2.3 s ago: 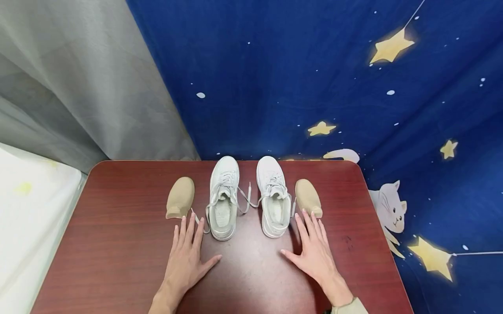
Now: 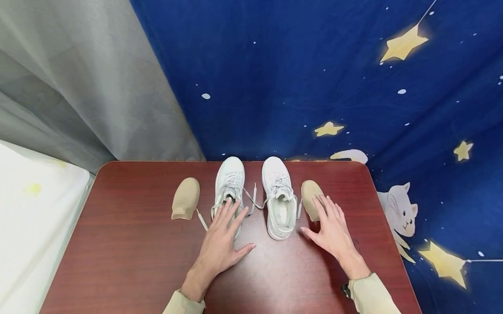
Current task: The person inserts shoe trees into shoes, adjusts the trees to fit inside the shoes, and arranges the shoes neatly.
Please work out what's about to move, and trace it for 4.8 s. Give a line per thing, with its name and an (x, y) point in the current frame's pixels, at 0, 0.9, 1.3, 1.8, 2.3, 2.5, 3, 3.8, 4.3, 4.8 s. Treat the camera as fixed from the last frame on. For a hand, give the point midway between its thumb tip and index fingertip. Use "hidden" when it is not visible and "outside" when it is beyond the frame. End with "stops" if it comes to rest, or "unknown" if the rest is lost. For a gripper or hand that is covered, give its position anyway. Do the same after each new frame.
right hand: (304, 214) (306, 211) (307, 211) stops

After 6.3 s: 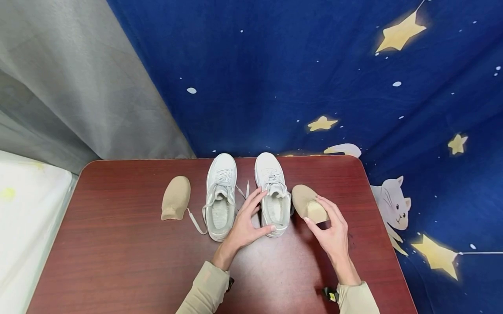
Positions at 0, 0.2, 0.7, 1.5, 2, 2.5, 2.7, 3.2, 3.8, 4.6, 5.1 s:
beige shoe tree: (309, 203) (308, 204) (310, 208) (308, 217) (298, 222) (292, 221) (288, 220) (286, 218) (282, 214) stops
right hand: (307, 210) (307, 210) (310, 213) (309, 223) (300, 224) (293, 222) (287, 220) (287, 220) (280, 216) stops

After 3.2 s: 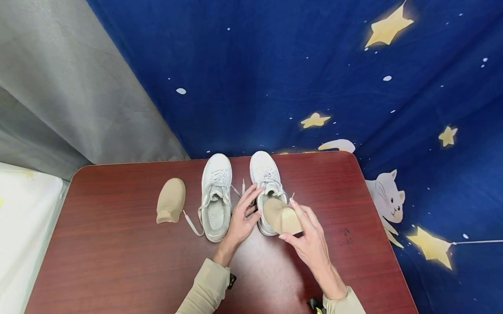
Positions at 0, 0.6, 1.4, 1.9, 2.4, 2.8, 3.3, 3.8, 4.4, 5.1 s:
beige shoe tree: (281, 216) (278, 213) (277, 213) (275, 212) (276, 211) (275, 211) (275, 210) (274, 210) stops
right hand: (283, 219) (275, 215) (273, 218) (273, 216) (272, 215) (272, 214) (272, 213) (271, 210) stops

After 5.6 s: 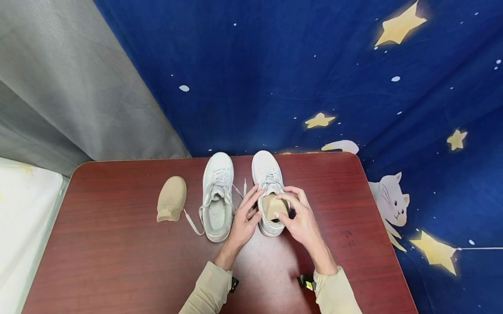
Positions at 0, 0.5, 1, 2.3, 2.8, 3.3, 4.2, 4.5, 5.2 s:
right hand: (271, 207) (271, 205) (270, 204) (271, 200) (273, 200) (271, 199) stops

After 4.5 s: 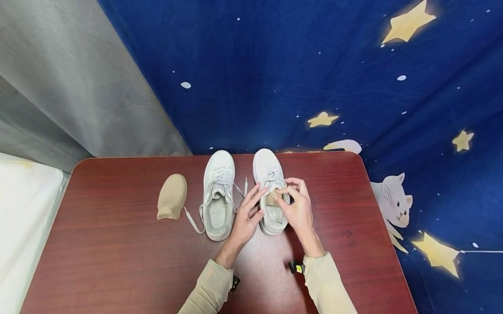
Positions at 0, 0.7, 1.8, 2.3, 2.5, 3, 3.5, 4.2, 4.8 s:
left hand: (260, 201) (260, 201) (260, 206) (257, 206) (255, 205) (249, 202) (236, 196) (220, 196) (205, 197)
right hand: (271, 196) (271, 194) (278, 190) (279, 189) (276, 188) (275, 188) (265, 185) (253, 187) (246, 190)

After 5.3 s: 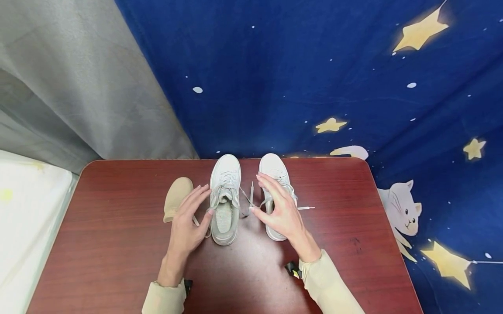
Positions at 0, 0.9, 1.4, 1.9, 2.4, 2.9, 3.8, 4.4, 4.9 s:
left hand: (206, 201) (193, 202) (185, 202) (181, 204) (179, 206) (178, 208) (179, 210) (178, 208) (177, 206)
right hand: (250, 194) (241, 197) (239, 199) (237, 200) (235, 200) (232, 198) (229, 199) stops

